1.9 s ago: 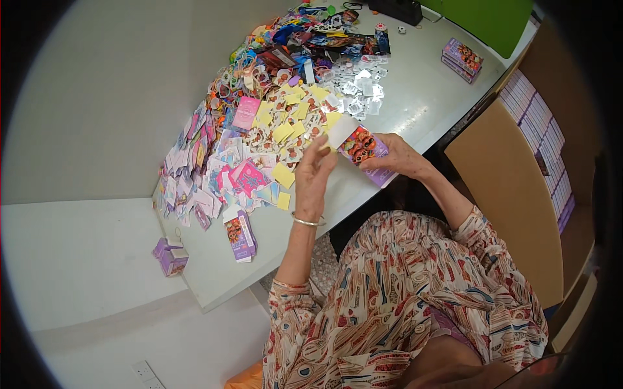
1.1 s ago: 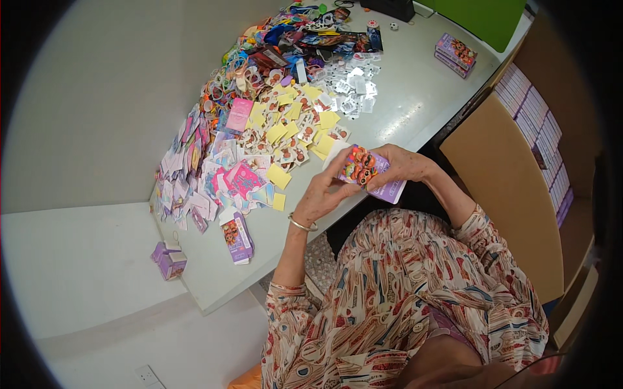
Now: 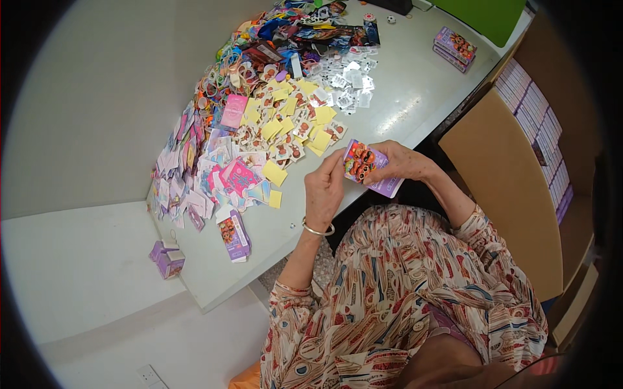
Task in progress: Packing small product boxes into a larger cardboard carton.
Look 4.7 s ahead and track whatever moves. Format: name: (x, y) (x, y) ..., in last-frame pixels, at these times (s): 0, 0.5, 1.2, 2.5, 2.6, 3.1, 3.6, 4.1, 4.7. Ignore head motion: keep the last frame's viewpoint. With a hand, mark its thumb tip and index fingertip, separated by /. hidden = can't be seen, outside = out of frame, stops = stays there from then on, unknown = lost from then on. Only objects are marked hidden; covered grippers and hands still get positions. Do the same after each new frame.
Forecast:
small purple product box: (372, 167) (373, 158) (383, 127) (391, 117) (388, 116) (355, 125) (355, 110) (353, 128) (341, 143)
small silver barcode packet: hidden hidden hidden (326, 81) (326, 83) (321, 91) (315, 100) (323, 163) (323, 163)
left hand: (341, 164)/(341, 150) (339, 156)/(339, 145) (317, 144)/(310, 142) (329, 78)/(328, 81) (327, 79)/(325, 83) (333, 98)/(337, 94) (314, 100)/(309, 94) (265, 154)/(257, 144) (240, 176)/(230, 172)
right hand: (365, 184)/(361, 169) (387, 161)/(373, 122) (391, 149)/(393, 108) (393, 140)/(407, 105) (391, 140)/(404, 105) (373, 151)/(352, 105) (360, 132)/(364, 92) (353, 151)/(358, 108) (346, 164)/(347, 121)

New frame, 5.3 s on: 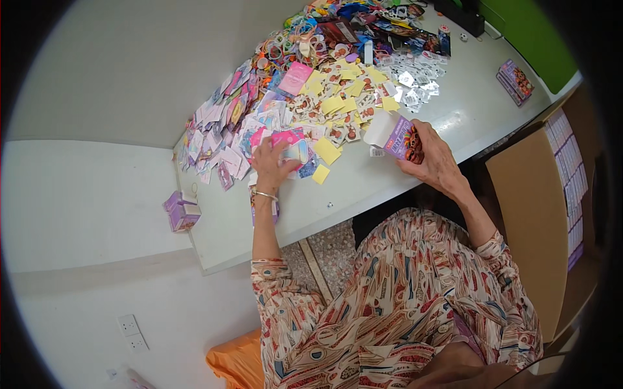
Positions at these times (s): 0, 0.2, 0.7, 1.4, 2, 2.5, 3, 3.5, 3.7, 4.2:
small purple product box: (404, 140) (396, 143) (395, 143) (405, 142) (406, 142) (410, 139) (411, 141) (416, 140) (421, 135) (425, 139)
pastel iridescent card: (298, 153) (297, 152) (363, 135) hidden hidden hidden hidden hidden hidden hidden
bagged pale ring trinket: hidden hidden hidden hidden (303, 43) (319, 63) (384, 122) (400, 117) (407, 116) hidden
left hand: (294, 157)/(280, 142) (296, 162)/(283, 149) (341, 130)/(340, 126) (287, 77)/(278, 76) (312, 49)/(299, 47) (314, 56)/(318, 55) (377, 113)/(378, 114) (402, 122)/(408, 112) (400, 122)/(404, 106) (408, 141)/(414, 131)
right hand: (403, 161)/(412, 122) (397, 163)/(404, 123) (398, 167)/(404, 124) (402, 160)/(414, 123) (402, 161)/(415, 126) (405, 161)/(421, 123) (411, 161)/(425, 125) (413, 162)/(428, 125) (417, 159)/(433, 123) (415, 157)/(439, 121)

